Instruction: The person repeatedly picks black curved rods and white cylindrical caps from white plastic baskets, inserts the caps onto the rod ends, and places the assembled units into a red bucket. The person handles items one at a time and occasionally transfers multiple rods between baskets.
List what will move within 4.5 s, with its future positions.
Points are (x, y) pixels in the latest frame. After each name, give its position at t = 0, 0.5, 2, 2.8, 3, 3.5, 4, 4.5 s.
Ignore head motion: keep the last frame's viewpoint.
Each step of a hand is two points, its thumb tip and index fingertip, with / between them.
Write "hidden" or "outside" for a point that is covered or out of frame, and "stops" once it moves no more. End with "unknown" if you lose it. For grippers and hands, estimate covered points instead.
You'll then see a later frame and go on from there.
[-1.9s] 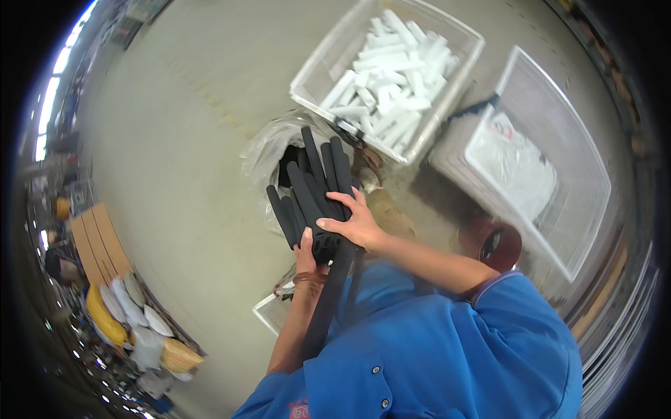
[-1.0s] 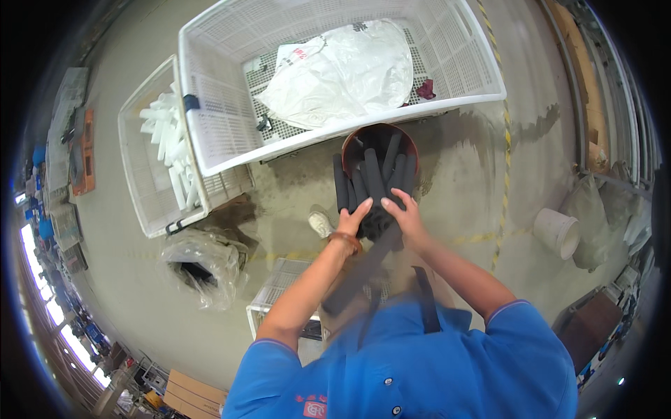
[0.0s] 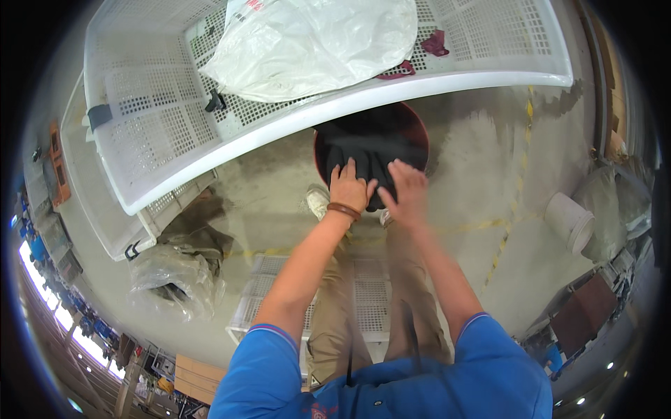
bundle of black foam tubes: (372, 155) (364, 154) (387, 143) (388, 149) (384, 149) (418, 161) (384, 161) (425, 157)
left hand: (373, 183)/(360, 183) (385, 221)/(387, 202) (397, 230)/(390, 221) (393, 235)/(386, 226) (392, 232)/(386, 224) (376, 227)/(371, 220) (390, 221)/(385, 215) (373, 233)/(366, 227)
right hand: (381, 192)/(392, 163) (356, 181)/(381, 141) (363, 173)/(382, 145) (381, 142)/(385, 119) (387, 172)/(392, 127) (398, 172)/(400, 153) (356, 166)/(369, 133) (376, 169)/(377, 152)

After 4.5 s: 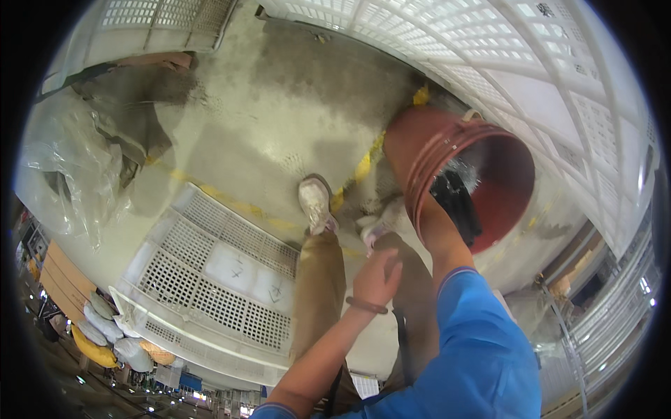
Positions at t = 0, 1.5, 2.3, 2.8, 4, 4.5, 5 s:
bundle of black foam tubes: (453, 204) (465, 183) (460, 181) (460, 180) (464, 189) stops
black foam grip tube: hidden hidden hidden hidden (468, 177) (533, 222) (552, 6)
left hand: (397, 266)/(391, 253) (415, 270)/(413, 258) (412, 266)/(412, 258) (414, 268)/(413, 261) (217, 316)/(195, 312) (189, 273)/(182, 270) (138, 253)/(151, 258)
right hand: (396, 178)/(407, 162) (457, 172)/(461, 155) (431, 202)/(446, 179) (444, 196)/(443, 182) (475, 195)/(487, 170) (523, 235)/(537, 219) outside

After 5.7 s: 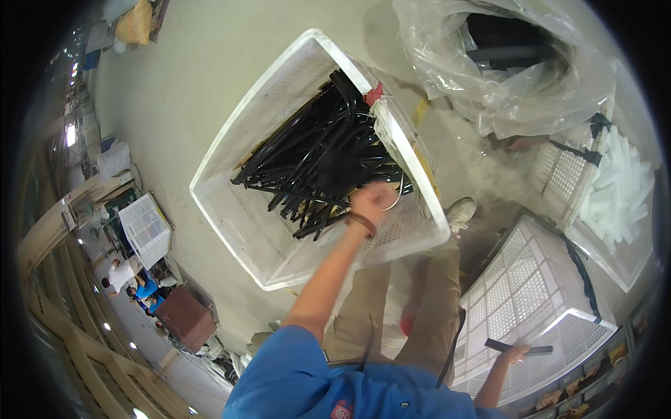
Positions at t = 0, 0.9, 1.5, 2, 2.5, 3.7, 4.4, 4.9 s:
black foam grip tube: (519, 349) (523, 338) (470, 382) outside outside outside outside outside
black curved metal rod: (351, 194) (176, 253) (130, 293) hidden outside outside outside outside
left hand: (403, 199)/(391, 184) (174, 238)/(171, 243) (102, 280)/(101, 270) unknown
right hand: (530, 342)/(522, 355) (522, 337)/(533, 337) (467, 379)/(479, 375) outside outside outside outside outside

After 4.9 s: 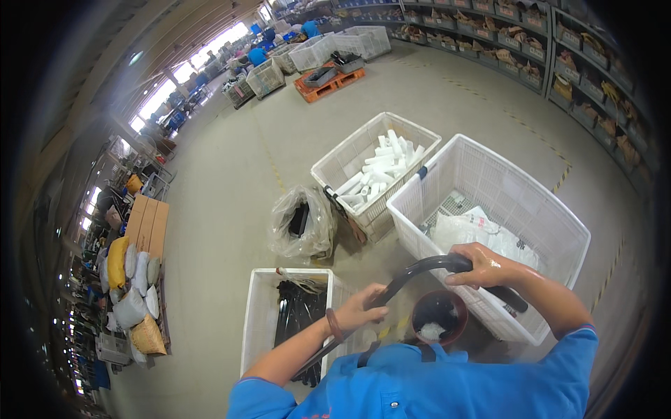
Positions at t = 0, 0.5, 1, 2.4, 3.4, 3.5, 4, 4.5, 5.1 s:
black foam grip tube: (488, 279) (485, 283) (406, 296) (343, 313) (313, 221) (312, 224) (310, 238) (309, 245) (310, 256)
black curved metal rod: (367, 307) (378, 337) (370, 345) (312, 337) (309, 244) (308, 246) (307, 257) (304, 266) (301, 280)
large white basket with a white sack: (488, 233) (488, 233) (488, 233) (488, 233) (489, 240) (492, 243) (512, 253) (524, 266) (524, 266)
white basket of white foam tubes: (375, 171) (375, 171) (375, 171) (375, 171) (375, 171) (375, 171) (375, 171) (375, 171) (373, 196)
left hand: (386, 313)/(390, 291) (387, 342)/(387, 349) (386, 357)/(379, 355) (335, 334)/(335, 330) (312, 240)/(315, 243) (312, 242)/(315, 244) (313, 254)/(312, 256) (311, 262)/(308, 266) (308, 278)/(307, 281)
right hand: (446, 285)/(451, 274) (465, 294)/(465, 269) (416, 297)/(409, 290) (351, 319)/(354, 308) (394, 217)/(399, 212) (398, 223)/(402, 218) (416, 228)/(412, 220) (381, 215)/(380, 203) (386, 252)/(386, 252)

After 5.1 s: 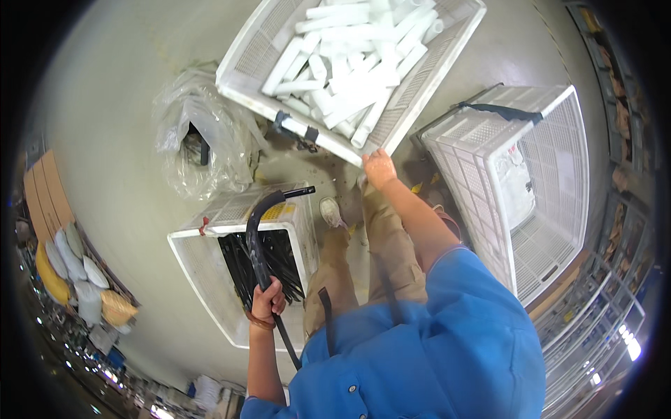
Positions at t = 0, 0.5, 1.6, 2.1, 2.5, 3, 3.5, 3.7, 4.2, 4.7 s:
black foam grip tube: (253, 226) (277, 229) (242, 269) (329, 341) (368, 367) (456, 393) (452, 397) (443, 399) (439, 403) hidden
black curved metal rod: (266, 290) (282, 301) (248, 294) (264, 283) (281, 286) (341, 315) (381, 307) (380, 309) (381, 304) (376, 314)
white basket of white foam tubes: (351, 68) (376, 67) stops
white foam sleeve: hidden (368, 157) (424, 178) (468, 233) (480, 258) (516, 279) (503, 287) (476, 309) (498, 294) (474, 321)
left hand: (276, 282)/(275, 286) (299, 282)/(298, 286) (278, 346)/(288, 346) (314, 378)/(316, 376) (338, 391)/(340, 387) (416, 413)/(410, 409) (447, 405)/(440, 401) (445, 404)/(440, 401) (435, 410)/(433, 406) (452, 399)/(451, 390)
right hand: (370, 165)/(370, 164) (366, 150)/(367, 138) (478, 230)/(490, 215) (495, 308)/(510, 306) (494, 327)/(508, 327) (521, 343)/(541, 342) (520, 361)/(527, 364) (496, 380)/(496, 387) (520, 373)/(527, 370) (493, 370)/(495, 373)

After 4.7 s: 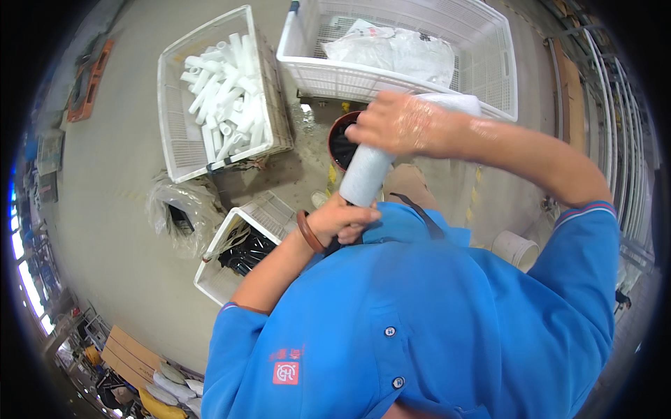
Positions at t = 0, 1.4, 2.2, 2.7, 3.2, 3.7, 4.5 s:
black curved metal rod: (341, 225) (387, 95) stops
large white basket with a white sack: (398, 54) (397, 58) (402, 85) (392, 79) stops
white basket of white foam tubes: (222, 96) (222, 96) (222, 96) (222, 96) (222, 96) (222, 96) (233, 108)
white foam sleeve: (383, 141) (418, 85) stops
red bucket: (349, 141) (349, 141) (354, 163) (397, 167) (409, 144) stops
left hand: (379, 214)/(372, 208) (340, 85)/(343, 85) (366, 112)/(368, 108) (367, 116)/(370, 112) (392, 111)/(384, 106) (302, 265)/(300, 266) (261, 254)/(255, 255)
right hand: (383, 138)/(364, 133) (427, 103)/(420, 95) (382, 156)/(387, 150) (426, 154)/(422, 149) (428, 164)/(429, 155) (290, 195)/(283, 196) (238, 131)/(242, 128)

